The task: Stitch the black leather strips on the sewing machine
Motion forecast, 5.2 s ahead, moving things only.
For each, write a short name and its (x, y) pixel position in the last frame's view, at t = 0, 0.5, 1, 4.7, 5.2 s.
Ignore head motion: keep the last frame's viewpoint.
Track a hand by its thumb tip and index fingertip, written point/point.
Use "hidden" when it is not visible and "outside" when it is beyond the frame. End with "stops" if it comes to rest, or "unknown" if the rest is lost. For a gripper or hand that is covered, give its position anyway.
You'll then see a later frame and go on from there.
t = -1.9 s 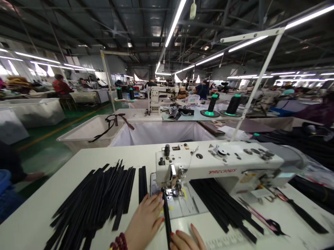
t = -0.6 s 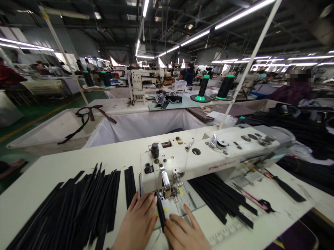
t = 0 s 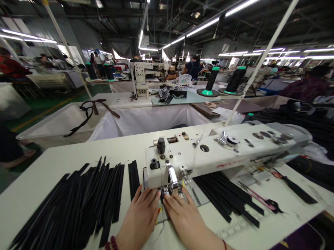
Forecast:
black leather strip: (162, 198) (163, 194) hidden (130, 183) (130, 183)
right hand: (168, 207)/(163, 201) (168, 200)/(162, 193) (175, 203)/(168, 198) outside/(172, 248) outside

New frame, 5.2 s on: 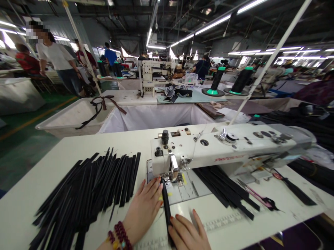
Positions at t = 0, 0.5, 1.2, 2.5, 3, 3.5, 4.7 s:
black leather strip: (166, 206) (167, 207) (165, 192) (162, 181) (136, 193) (167, 207) (167, 206)
right hand: (175, 243)/(170, 232) (175, 241)/(171, 235) (170, 210)/(165, 205) (167, 190)/(162, 186) (165, 229)/(158, 221) (180, 239)/(172, 233) (176, 243)/(171, 231)

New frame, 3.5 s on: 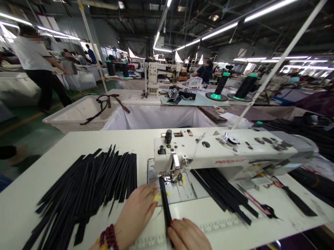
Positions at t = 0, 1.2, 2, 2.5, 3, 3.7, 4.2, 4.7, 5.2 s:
black leather strip: (165, 205) (166, 203) (165, 191) (165, 185) (165, 180) (151, 164) (151, 162) (141, 166) (141, 166)
black leather strip: hidden hidden hidden hidden hidden (199, 179) (204, 190) (165, 211) (166, 203)
left hand: (153, 201)/(161, 192) (160, 204)/(164, 190) (158, 194)/(161, 183) (158, 192)/(161, 183) (157, 191)/(160, 184) (154, 183)/(159, 183) (150, 176)/(154, 178) (152, 189)/(159, 181) (158, 201)/(163, 188)
right hand: (177, 237)/(169, 231) (173, 240)/(168, 229) (168, 212)/(164, 207) (168, 195)/(163, 190) (167, 188)/(163, 183) (195, 191)/(192, 192) (216, 207)/(210, 199) (178, 243)/(171, 221) (170, 223)/(168, 212)

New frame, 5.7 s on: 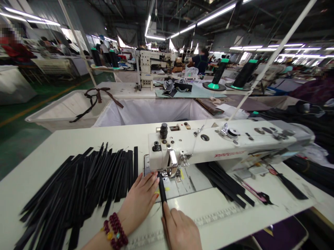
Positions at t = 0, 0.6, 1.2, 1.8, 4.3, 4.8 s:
black leather strip: (164, 198) (164, 200) (163, 191) (162, 182) (141, 211) (153, 204)
left hand: (155, 192)/(160, 181) (157, 202)/(162, 188) (155, 190)/(159, 180) (155, 188)/(158, 180) (145, 200)/(144, 203) (151, 187)/(157, 178)
right hand: (167, 217)/(164, 203) (167, 247)/(166, 225) (162, 219)/(162, 208) (166, 191)/(161, 187) (153, 245)/(145, 243) unknown

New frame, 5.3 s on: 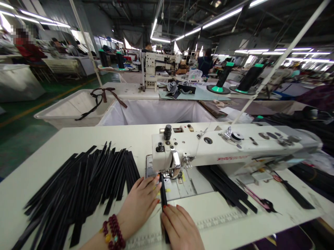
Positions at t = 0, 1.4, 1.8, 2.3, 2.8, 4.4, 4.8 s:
black leather strip: (164, 199) (165, 206) (165, 200) (163, 191) (163, 183) (140, 164) (140, 164)
black leather strip: hidden hidden hidden hidden hidden (192, 209) (166, 204)
left hand: (156, 198)/(162, 186) (157, 200)/(163, 189) (157, 192)/(162, 182) (159, 190)/(160, 181) (157, 189)/(159, 183) (149, 192)/(159, 184) (152, 195)/(159, 186)

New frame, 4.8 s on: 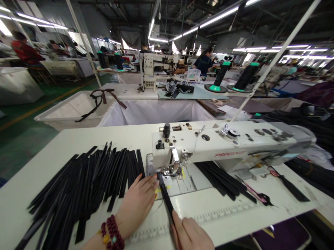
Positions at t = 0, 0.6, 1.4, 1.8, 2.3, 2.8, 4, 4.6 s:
black leather strip: (167, 200) (165, 195) (165, 196) (164, 187) (162, 181) (162, 175) (147, 159) (164, 200)
left hand: (153, 192)/(160, 183) (157, 191)/(162, 180) (159, 195)/(163, 183) (159, 186)/(162, 177) (159, 186)/(160, 177) (159, 185)/(161, 177) (136, 151)/(132, 157) (155, 194)/(160, 189)
right hand: (176, 223)/(173, 212) (170, 212)/(166, 204) (166, 236)/(165, 218) (160, 215)/(163, 202) (163, 193)/(160, 186) (165, 187)/(160, 180) (165, 190)/(160, 187) (169, 233)/(161, 224)

